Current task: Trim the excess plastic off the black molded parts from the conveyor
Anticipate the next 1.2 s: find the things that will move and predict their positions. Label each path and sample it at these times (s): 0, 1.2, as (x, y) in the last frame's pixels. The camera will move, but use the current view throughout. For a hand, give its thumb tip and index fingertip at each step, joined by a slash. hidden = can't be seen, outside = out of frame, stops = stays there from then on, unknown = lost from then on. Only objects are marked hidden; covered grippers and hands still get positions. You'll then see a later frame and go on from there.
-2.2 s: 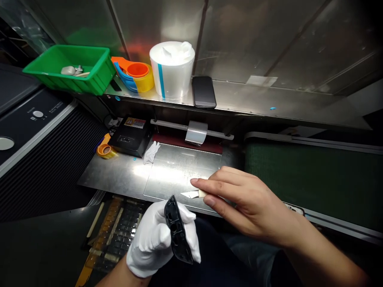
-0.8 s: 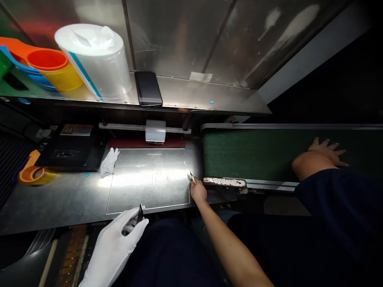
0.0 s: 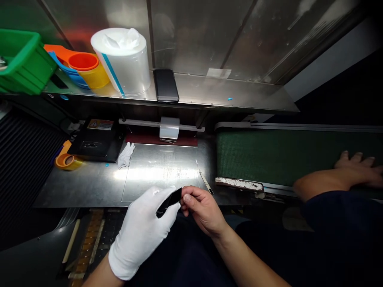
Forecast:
left hand: (177, 203)/(181, 195) (165, 205)/(170, 190)
right hand: (183, 196)/(180, 199) (173, 195)/(172, 201)

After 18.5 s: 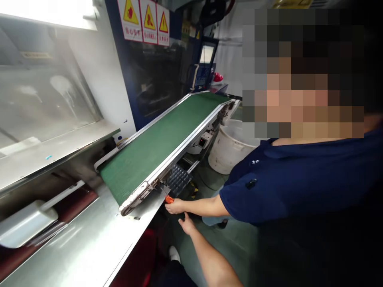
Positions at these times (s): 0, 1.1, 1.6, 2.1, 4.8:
orange-red handled metal tool: (169, 200) outside outside outside outside
right hand: (179, 221)/(180, 214) outside outside outside outside

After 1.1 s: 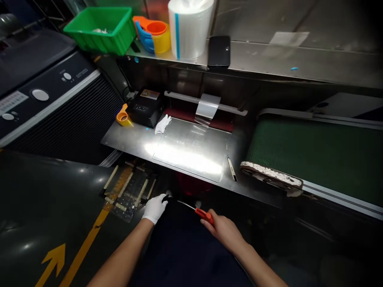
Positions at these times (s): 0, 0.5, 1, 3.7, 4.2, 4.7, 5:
black molded plastic part: (166, 199) hidden hidden hidden (159, 189) (205, 206) (221, 191)
orange-red handled metal tool: (203, 214) (190, 218) (199, 231) (150, 197) (213, 224) (262, 209) (259, 206)
left hand: (167, 201)/(165, 195) (152, 198)/(155, 199) (156, 217)/(155, 218) (136, 200)/(136, 200) (163, 192)/(164, 189) (209, 203)/(203, 194) (218, 192)/(217, 180)
right hand: (205, 221)/(209, 220) (188, 223)/(194, 224) (198, 240)/(200, 236) (148, 200)/(154, 199) (208, 227)/(209, 222) (258, 204)/(257, 204) (239, 204)/(237, 203)

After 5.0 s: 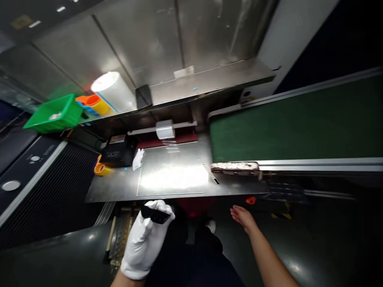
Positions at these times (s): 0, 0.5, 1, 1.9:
black molded plastic part: (155, 214) (109, 173) (113, 181) (163, 194)
left hand: (148, 217)/(153, 204) (102, 177)/(114, 166) (112, 183)/(117, 171) (149, 184)/(160, 178)
right hand: (231, 206)/(230, 206) (157, 189)/(156, 184) (115, 188)/(114, 187) (167, 196)/(161, 204)

